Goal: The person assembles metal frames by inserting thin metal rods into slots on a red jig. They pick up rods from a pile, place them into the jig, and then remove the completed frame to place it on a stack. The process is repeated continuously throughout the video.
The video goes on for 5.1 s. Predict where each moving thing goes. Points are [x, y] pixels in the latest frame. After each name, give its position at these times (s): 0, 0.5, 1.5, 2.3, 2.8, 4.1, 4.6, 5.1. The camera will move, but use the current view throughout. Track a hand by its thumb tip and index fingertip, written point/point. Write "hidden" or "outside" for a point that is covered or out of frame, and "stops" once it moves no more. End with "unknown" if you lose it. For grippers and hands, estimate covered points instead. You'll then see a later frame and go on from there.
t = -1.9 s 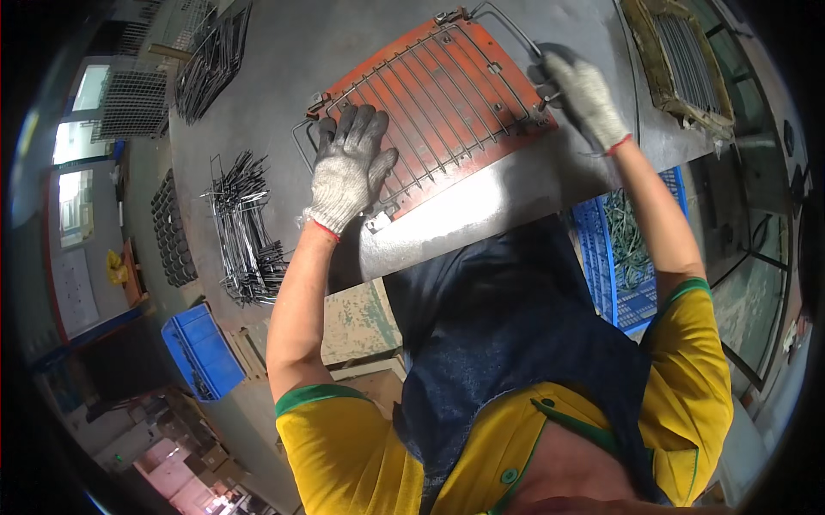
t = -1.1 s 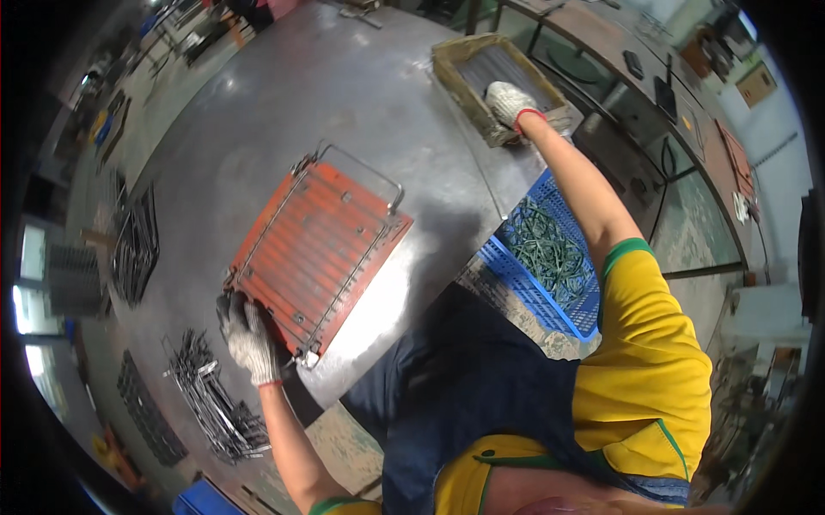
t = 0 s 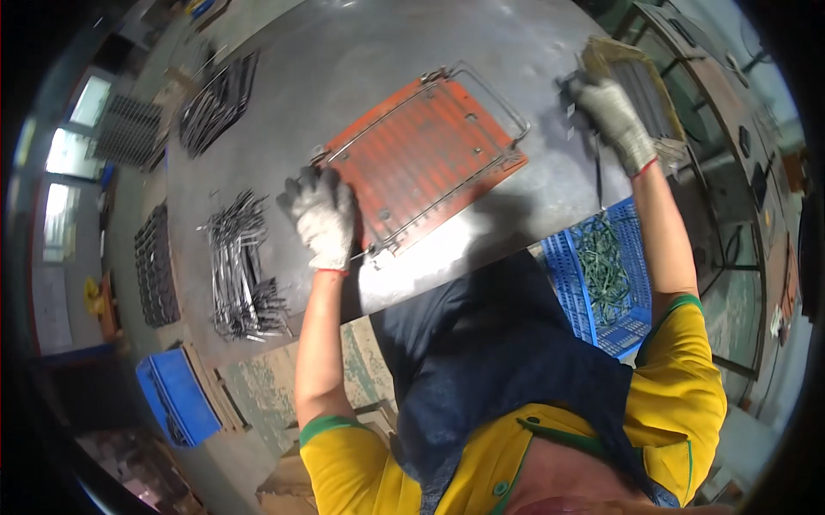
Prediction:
thin straight metal rod: [576, 103] [366, 176] hidden hidden hidden hidden hidden hidden
bent metal strip: hidden hidden hidden [213, 271] [194, 265] [463, 126] [462, 122] [475, 125]
left hand: [346, 185]/[334, 171] [366, 179]/[360, 166] [327, 175]/[312, 163] [213, 265]/[209, 265] [196, 260]/[196, 263] [479, 133]/[463, 118] [483, 135]/[466, 125] [285, 213]/[275, 203]
right hand: [566, 83]/[561, 91] [400, 198]/[403, 195] [516, 96]/[516, 98] [541, 119]/[524, 99] [538, 121]/[525, 101] [490, 176]/[490, 165] [500, 161]/[509, 129] [521, 140]/[521, 126]

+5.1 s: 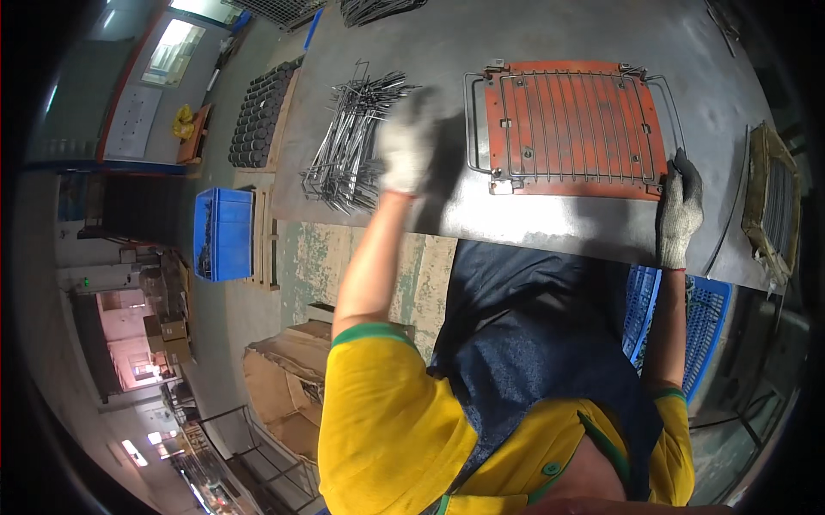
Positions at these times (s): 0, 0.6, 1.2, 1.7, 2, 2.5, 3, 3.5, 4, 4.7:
bent metal strip: hidden hidden [318, 136] [330, 138] [313, 115] [523, 154] [514, 119] [516, 119] [511, 114] [510, 126]
left hand: [439, 107]/[433, 93] [365, 139]/[358, 144] [317, 125]/[312, 123] [336, 130]/[333, 131] [315, 115]/[316, 120] [509, 119]/[523, 128] [529, 132]/[525, 116] [529, 132]/[529, 107] [525, 125]/[525, 107] [508, 116]/[503, 96]
right hand: [674, 169]/[679, 157] [678, 173]/[682, 159] [677, 172]/[681, 159] [678, 176]/[683, 162] [681, 177]/[684, 164] [560, 193]/[562, 169] [532, 186]/[526, 159] [513, 187]/[514, 170] [502, 174]/[511, 166] [577, 195]/[577, 171]

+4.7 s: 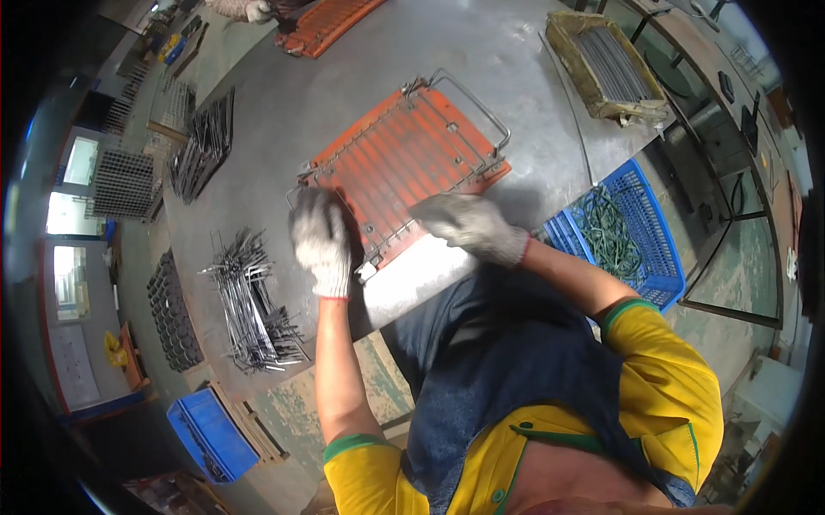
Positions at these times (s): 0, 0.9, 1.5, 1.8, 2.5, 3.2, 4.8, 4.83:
red jig with wire handles: [402, 174] [456, 64] [463, 39] [463, 39] [463, 39] [463, 39] hidden hidden
orange jig with wire handles: [329, 21] [329, 21] [329, 21] [329, 21] [329, 21] [309, 107] [400, 194] [400, 194]
long flat metal bar: [572, 106] [572, 106] [572, 106] [572, 106] [572, 106] [572, 106] [610, 87] [616, 90]
bent metal strip: [452, 127] [480, 16] [478, 2] [478, 2] [478, 2] [478, 2] hidden hidden
bent metal strip: [346, 216] [407, 122] [449, 67] [449, 67] [449, 67] [449, 67] hidden hidden
left hand: [338, 210]/[325, 196] [445, 117]/[457, 130] [324, 207]/[315, 201] [320, 195]/[311, 190] [321, 190]/[308, 184] [292, 158]/[281, 172] [466, 232]/[456, 206] [466, 231]/[456, 205]
right hand: [429, 231]/[416, 212] [497, 192]/[498, 181] [476, 145]/[482, 141] [477, 145]/[479, 138] [476, 145]/[480, 141] [473, 152]/[475, 145] [522, 135]/[503, 129] [515, 140]/[499, 131]

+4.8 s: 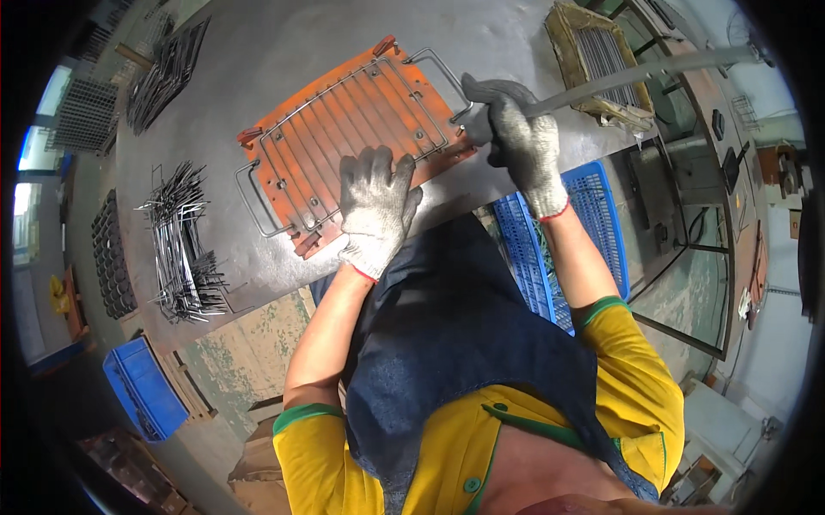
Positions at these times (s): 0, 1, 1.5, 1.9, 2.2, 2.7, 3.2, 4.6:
long flat metal bar: [616, 79] [589, 60] [476, 18] [449, 0] outside [536, 69] stops
bundle of straight metal rods: hidden hidden hidden hidden hidden hidden [588, 61] [626, 39]
left hand: [415, 193]/[409, 162] [450, 159]/[442, 131] [450, 148]/[442, 133] [457, 145]/[443, 131] [458, 152]/[442, 133] [446, 150]/[439, 128] [439, 156]/[432, 128] [449, 149]/[445, 122]
right hand: [490, 104]/[475, 92] [462, 95]/[459, 73] [427, 38]/[417, 37] [404, 29]/[396, 29] [461, 10]/[463, 18] [556, 56]/[568, 62] [572, 61]/[572, 63] [623, 45]/[619, 51]

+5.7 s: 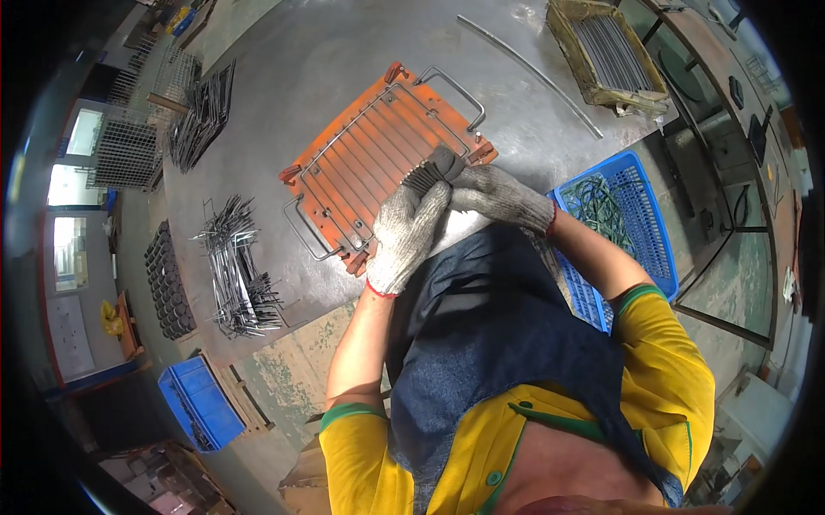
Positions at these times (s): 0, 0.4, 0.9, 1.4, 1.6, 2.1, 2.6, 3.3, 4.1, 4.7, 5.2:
bundle of straight metal rods: [425, 178] [454, 216] [399, 142] [399, 127] [411, 134] [406, 149] [396, 163] [386, 167] stops
bent metal strip: hidden hidden hidden hidden hidden hidden hidden hidden hidden [205, 283] [193, 269]
left hand: [441, 186]/[441, 165] [467, 215]/[467, 197] [394, 128]/[413, 129] [401, 126]/[392, 138] [409, 121]/[395, 101] [431, 142]/[425, 111] [418, 165]/[411, 131] [373, 197]/[360, 163] [230, 233]/[227, 232] [206, 276]/[207, 278] [198, 275]/[201, 283]
right hand: [445, 204]/[440, 194] [454, 229]/[443, 208] [417, 167]/[408, 177] [428, 187]/[413, 175] [420, 173]/[418, 170] [454, 99]/[459, 94] [458, 98]/[460, 90] [464, 95]/[465, 88] [483, 101]/[483, 92] [492, 97]/[497, 89] [492, 98]/[496, 91]

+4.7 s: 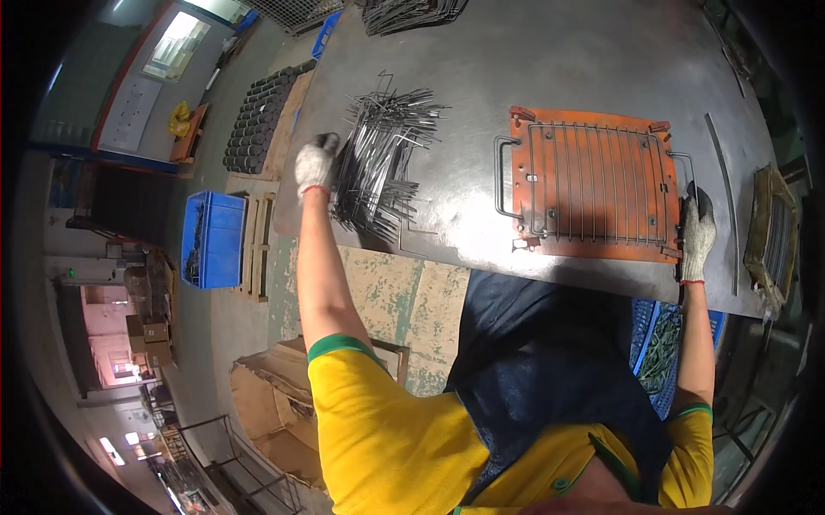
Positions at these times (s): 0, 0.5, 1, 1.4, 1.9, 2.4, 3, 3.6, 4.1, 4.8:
bent metal strip: [330, 144] [329, 122] [594, 167] [659, 184] stops
bent metal strip: hidden hidden hidden hidden hidden hidden [347, 154] [519, 187] [548, 175] [542, 177]
left hand: [335, 138]/[331, 141] [328, 132]/[324, 141] [569, 128]/[582, 129] [658, 187]/[656, 193] [659, 194]/[654, 174] [653, 183]/[647, 157] [343, 136]/[335, 143] [499, 147]/[515, 149] [556, 187]/[552, 163] [553, 187]/[551, 167]
right hand: [692, 198]/[695, 192] [692, 199]/[694, 193] [668, 228]/[670, 206] [674, 242]/[662, 235] [670, 244]/[684, 231] [679, 231]/[687, 216] [680, 233]/[687, 217] [573, 237]/[568, 217] [545, 239]/[543, 220] [538, 249]/[538, 239]

